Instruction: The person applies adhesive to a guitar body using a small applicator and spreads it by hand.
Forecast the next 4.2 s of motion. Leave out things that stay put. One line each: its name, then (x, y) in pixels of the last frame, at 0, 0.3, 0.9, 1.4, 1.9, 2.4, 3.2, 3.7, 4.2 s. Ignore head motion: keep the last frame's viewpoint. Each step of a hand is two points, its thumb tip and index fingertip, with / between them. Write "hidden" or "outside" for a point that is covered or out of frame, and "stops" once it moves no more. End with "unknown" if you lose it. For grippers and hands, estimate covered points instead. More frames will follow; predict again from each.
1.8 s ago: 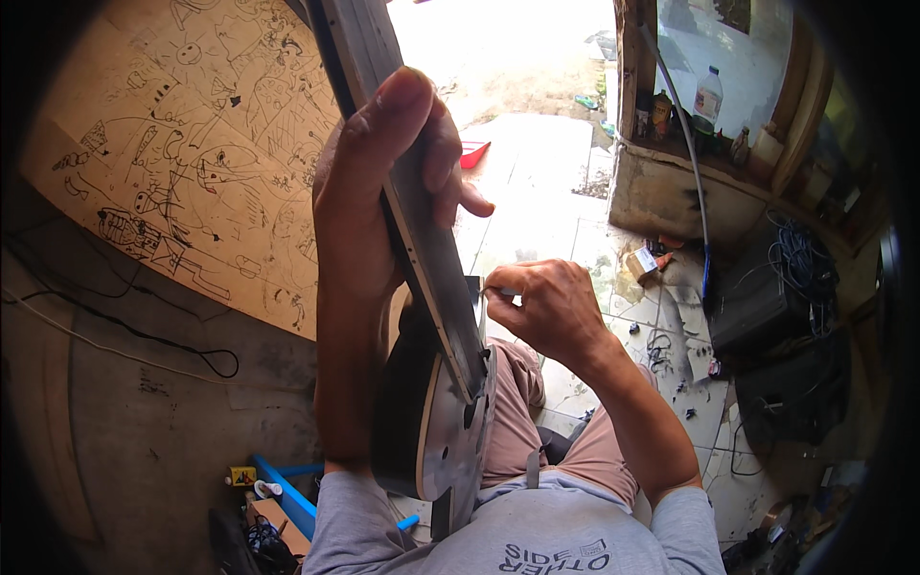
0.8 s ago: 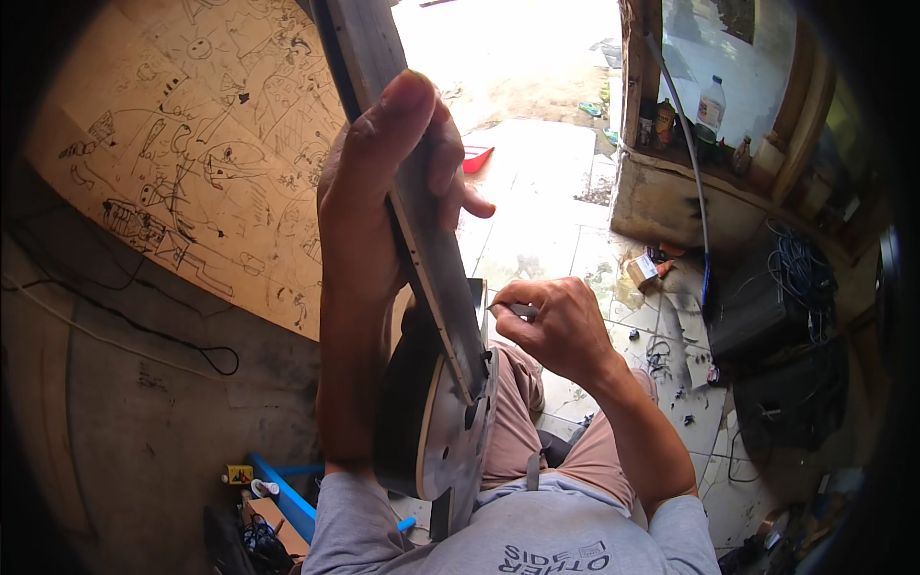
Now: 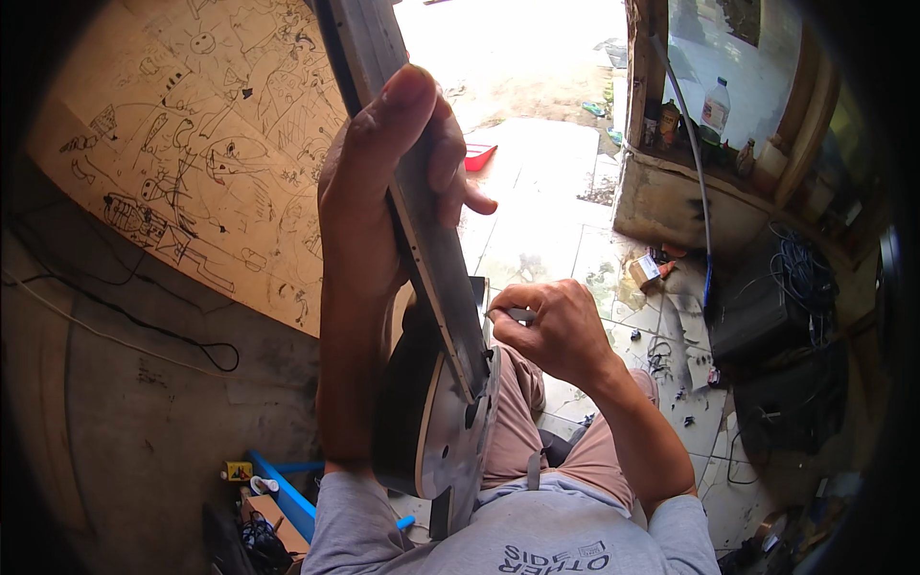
black guitar with white edging: (451, 336) (459, 335) (463, 329) (465, 330) (460, 334) (456, 334) (464, 344) stops
small thin metal applicator: (515, 313) (512, 288) (512, 296) (513, 295) (510, 292) (562, 296) (513, 295) stops
left hand: (368, 70)/(457, 101) (389, 61)/(464, 124) (400, 58)/(464, 139) (399, 59)/(463, 156) (394, 60)/(459, 144) (378, 74)/(462, 108) (375, 70)/(461, 100) (376, 70)/(466, 101) (394, 67)/(469, 111)
right hand: (502, 316)/(500, 310) (507, 290)/(505, 284) (507, 301)/(506, 297) (508, 300)/(507, 295) (509, 295)/(505, 291) (555, 294)/(544, 280) (510, 295)/(504, 290) (504, 304)/(503, 298) (507, 300)/(507, 302)

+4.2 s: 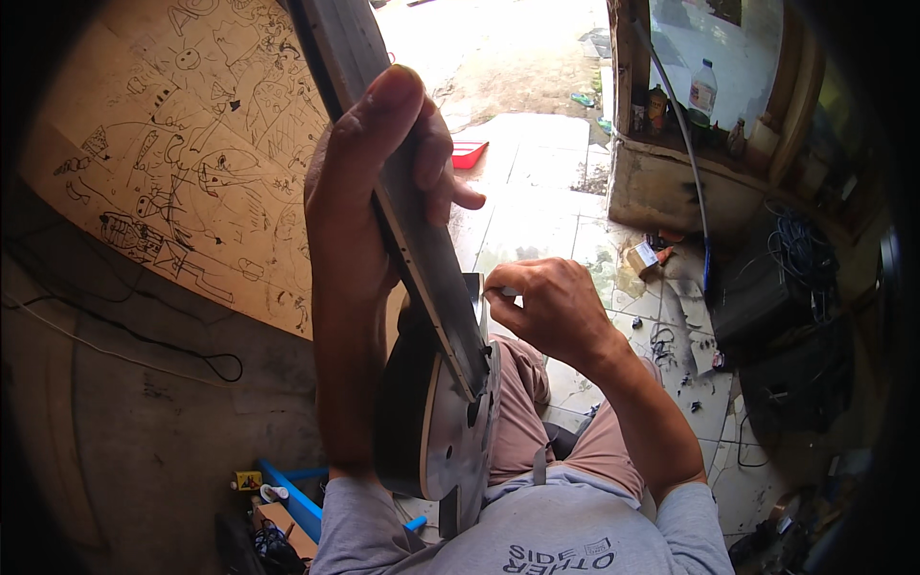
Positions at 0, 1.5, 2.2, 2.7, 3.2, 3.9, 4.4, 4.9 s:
black guitar with white edging: (451, 336) (442, 342) (433, 342) (432, 342) (432, 344) (424, 355) stops
left hand: (358, 69)/(439, 106) (365, 73)/(446, 98) (339, 77)/(430, 103) (342, 75)/(433, 102) (337, 82)/(429, 103) (322, 86)/(420, 108) (319, 89)/(414, 110) (320, 86)/(421, 106)
right hand: (499, 293)/(500, 295) (493, 286)/(504, 292) (499, 286)/(498, 283) (491, 287)/(499, 292) (489, 280)/(500, 289) (492, 289)/(492, 287) (492, 294)/(491, 290) (492, 279)/(494, 277)

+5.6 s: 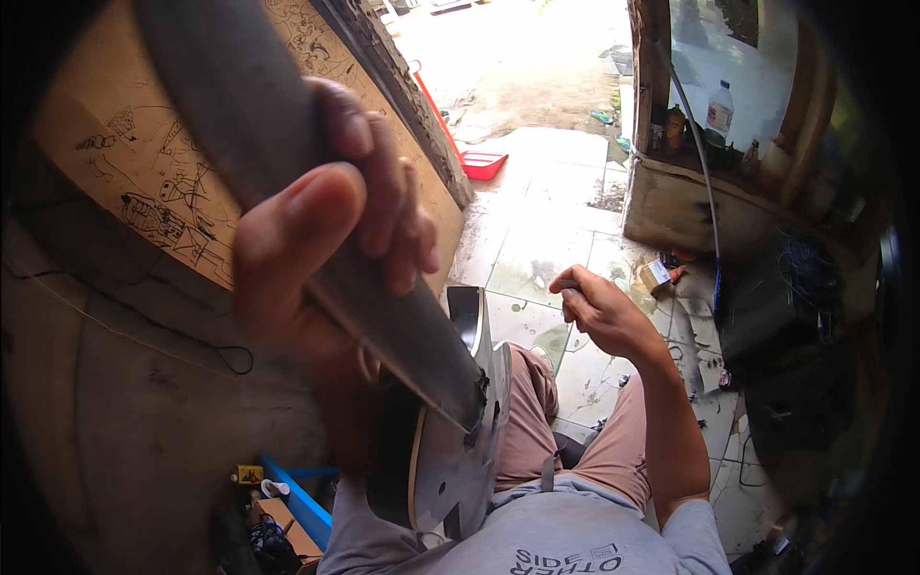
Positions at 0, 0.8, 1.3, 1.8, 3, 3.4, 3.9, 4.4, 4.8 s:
black guitar with white edging: (438, 371) (413, 440) (434, 438) (450, 432) (468, 437) (425, 401) (444, 350) (445, 349) (471, 350)
small thin metal applicator: (569, 286) (499, 333) (492, 332) (499, 325) (505, 259) (538, 285) (501, 291) (502, 286) (501, 276)
left hand: (279, 180)/(357, 126) outside/(293, 525) outside/(314, 523) outside/(333, 523) outside/(341, 505) (165, 393)/(237, 235) (241, 210)/(334, 161) (291, 171)/(369, 145) (351, 126)/(402, 130)
right hand: (561, 293)/(558, 293) (476, 337)/(478, 331) (477, 337)/(489, 336) (485, 326)/(496, 330) (499, 267)/(499, 261) (527, 292)/(526, 285) (501, 295)/(498, 289) (506, 285)/(510, 288) (512, 280)/(519, 284)

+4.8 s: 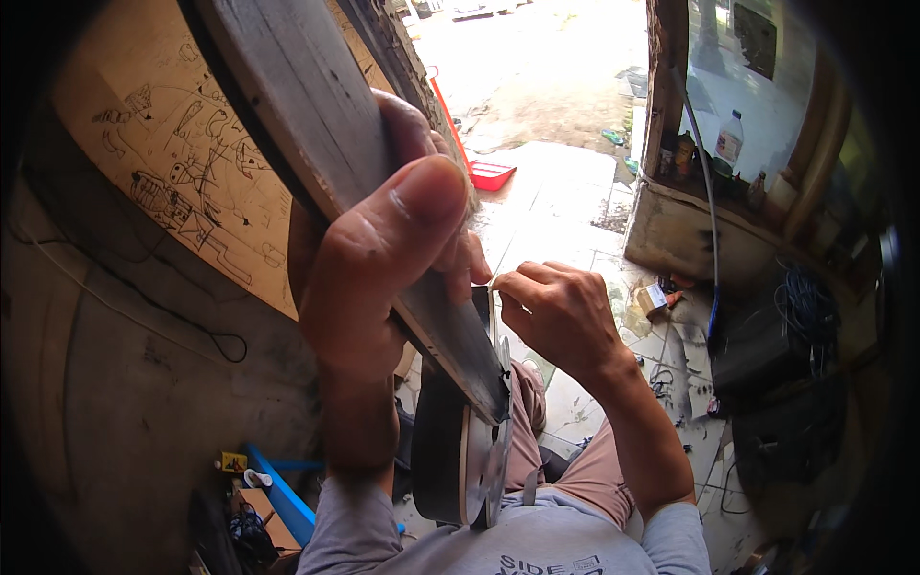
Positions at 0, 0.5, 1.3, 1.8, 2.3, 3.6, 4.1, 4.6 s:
black guitar with white edging: (464, 362) (472, 368) (463, 368) (461, 373) (464, 371) (475, 379) (471, 383) (459, 390)
small thin metal applicator: (497, 289) (494, 290) (490, 295) (489, 295) (490, 307) stops
left hand: (366, 137)/(414, 142) (357, 154)/(416, 145) (343, 168)/(407, 152) (328, 174)/(402, 158) (332, 176)/(403, 161) (281, 214)/(387, 170) (277, 213)/(381, 170) (296, 227)/(387, 173)
right hand: (508, 294)/(515, 299) (508, 297)/(514, 302) (506, 301)/(512, 308) (505, 301)/(512, 308) (504, 312)/(513, 319) (504, 329)/(512, 328) (505, 308)/(516, 320) (506, 319)/(508, 321)

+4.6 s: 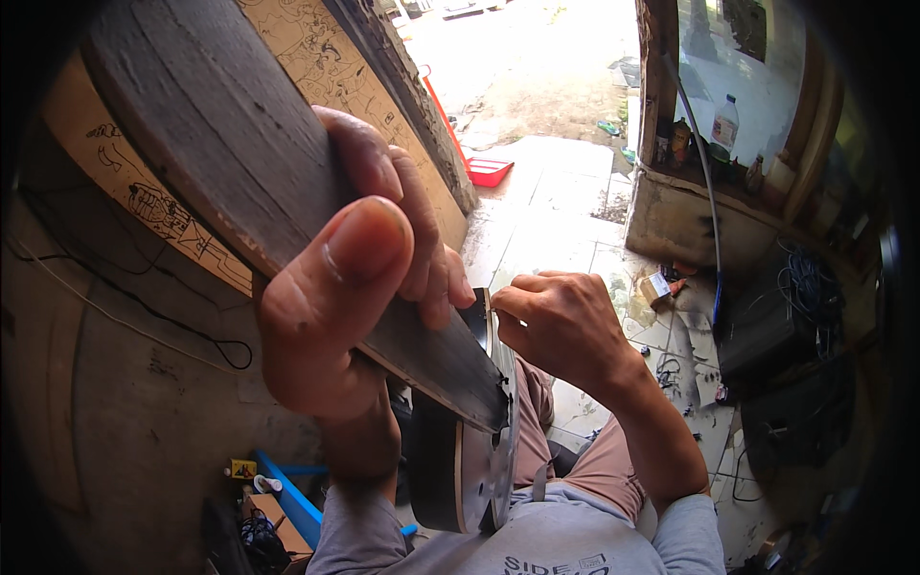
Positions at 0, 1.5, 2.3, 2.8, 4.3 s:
black guitar with white edging: (459, 377) (468, 384) (455, 388) (455, 395) (464, 425)
small thin metal applicator: (492, 306) (499, 285) (513, 281) (555, 267) (551, 388)
left hand: (291, 219)/(380, 167) (334, 242)/(395, 172) (272, 272)/(380, 168) (316, 361)/(413, 189) outside
right hand: (510, 312)/(512, 314) (509, 284)/(517, 291) (515, 286)/(509, 283) (521, 264)/(520, 261) (535, 392)/(533, 387)

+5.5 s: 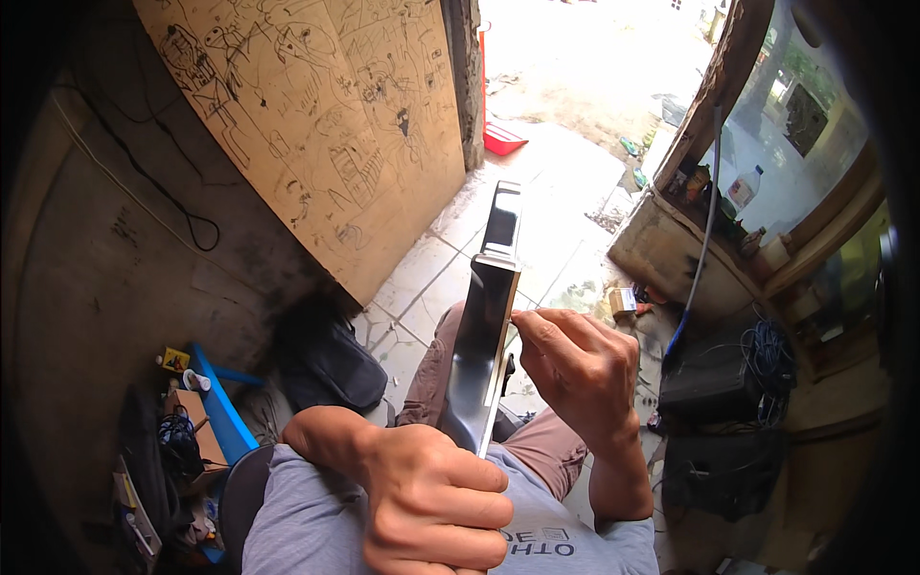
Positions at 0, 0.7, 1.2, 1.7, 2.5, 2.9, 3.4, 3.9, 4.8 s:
black guitar with white edging: (482, 352) (480, 363) (478, 368) (485, 375) stops
small thin metal applicator: (516, 319) (565, 341) (565, 442) (594, 393) (523, 376) (518, 374) (515, 366) (516, 364) (523, 348)
left hand: (495, 556)/(441, 547) (491, 569)/(447, 558) (479, 564)/(421, 562) (483, 570)/(428, 565) (486, 569)/(437, 563) (488, 568)/(438, 562) (486, 573)/(438, 561) stops
right hand: (527, 337)/(522, 316) (565, 349)/(548, 327) (562, 440)/(568, 450) (583, 400)/(582, 400) (526, 381)/(525, 374) (529, 379)/(528, 374) (531, 375)/(529, 371) (529, 372)/(531, 371) (535, 359)/(537, 359)

